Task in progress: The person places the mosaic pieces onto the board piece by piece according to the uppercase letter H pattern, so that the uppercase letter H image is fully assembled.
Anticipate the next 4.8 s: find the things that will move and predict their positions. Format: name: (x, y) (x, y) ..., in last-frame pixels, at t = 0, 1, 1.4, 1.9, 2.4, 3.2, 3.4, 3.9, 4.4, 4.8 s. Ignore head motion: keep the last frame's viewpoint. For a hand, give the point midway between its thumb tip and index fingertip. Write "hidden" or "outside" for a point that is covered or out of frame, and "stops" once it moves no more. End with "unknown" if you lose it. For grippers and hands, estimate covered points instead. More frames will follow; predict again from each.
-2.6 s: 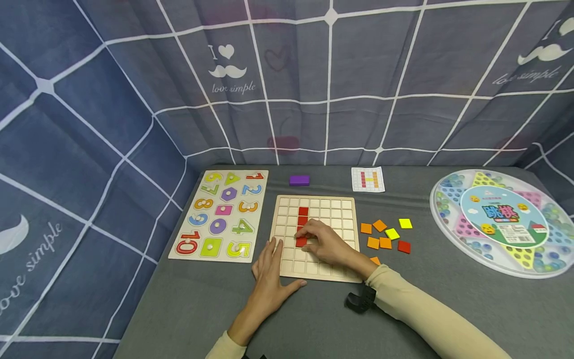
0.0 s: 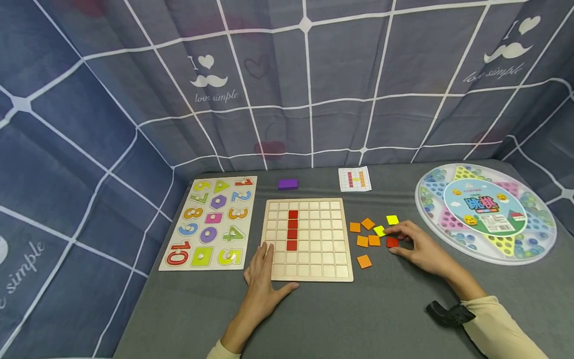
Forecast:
red square tile: (392, 241) (392, 242) (391, 241) (392, 241) (392, 241) (390, 240) (390, 239) (380, 241) (347, 243) (306, 257)
right hand: (387, 243) (391, 244) (391, 243) (392, 241) (393, 241) (391, 241) (390, 242) (381, 242) (346, 245) (305, 260)

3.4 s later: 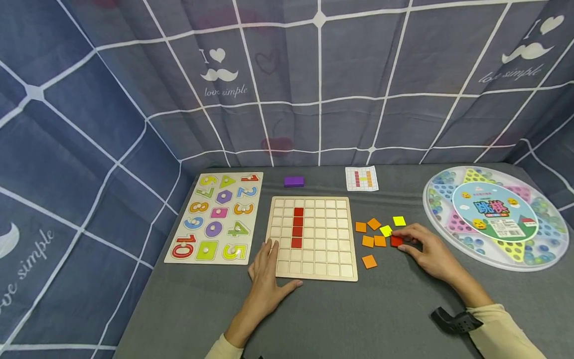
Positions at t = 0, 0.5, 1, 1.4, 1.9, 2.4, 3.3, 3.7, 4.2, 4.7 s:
red square tile: (396, 240) (386, 241) (353, 242) (312, 255) (296, 252) stops
right hand: (396, 243) (387, 243) (352, 244) (310, 257) (294, 254) stops

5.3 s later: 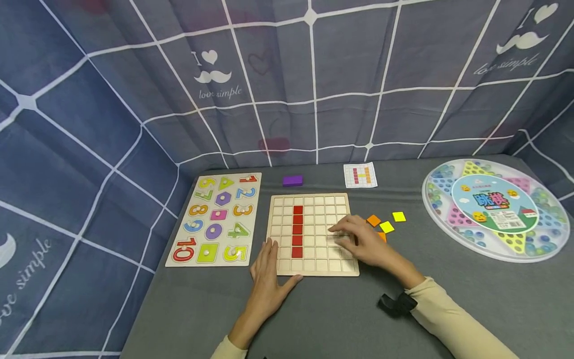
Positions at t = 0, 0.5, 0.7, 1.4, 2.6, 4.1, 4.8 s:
yellow square tile: (387, 226) (384, 226) (385, 226) (386, 227) (386, 225) (308, 229) (308, 227)
right hand: (332, 239) (383, 222) (383, 224) (386, 228) (386, 226) (307, 232) (307, 232)

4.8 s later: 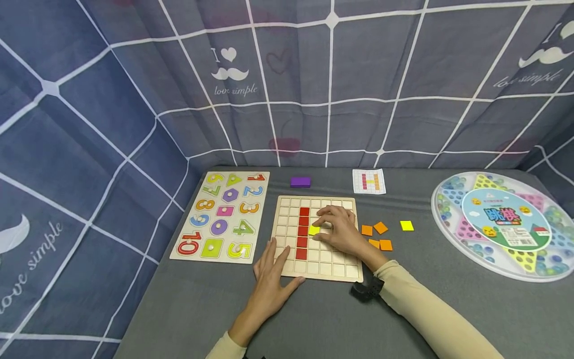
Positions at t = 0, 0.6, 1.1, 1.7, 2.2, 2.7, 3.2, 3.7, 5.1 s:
right hand: (312, 234) (312, 234) (313, 235) (314, 234) (367, 225) (397, 229) (393, 229) stops

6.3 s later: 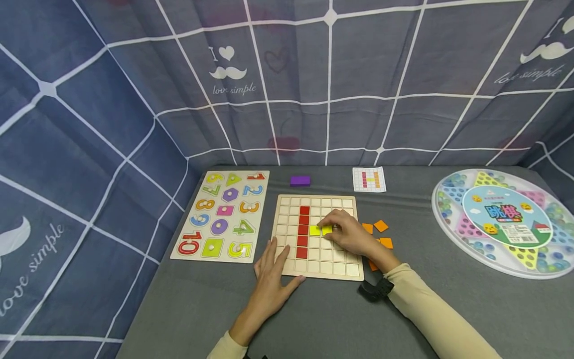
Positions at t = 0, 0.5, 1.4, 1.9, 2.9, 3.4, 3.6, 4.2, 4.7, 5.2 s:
right hand: (320, 233) (319, 234) (319, 233) (324, 233) (363, 228) (366, 229) (366, 229) (367, 229) (368, 230) (363, 225)

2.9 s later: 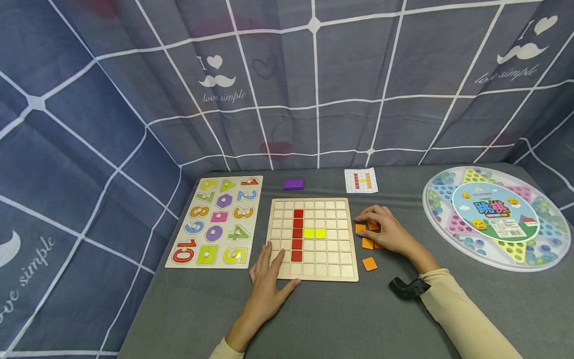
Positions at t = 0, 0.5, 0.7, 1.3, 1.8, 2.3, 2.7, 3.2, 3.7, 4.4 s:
orange square tile: (361, 228) (361, 227) (361, 227) (361, 227) (361, 228) (357, 223) (333, 217) stops
right hand: (357, 229) (359, 230) (360, 230) (360, 230) (361, 231) (356, 226) (332, 219) (328, 214) stops

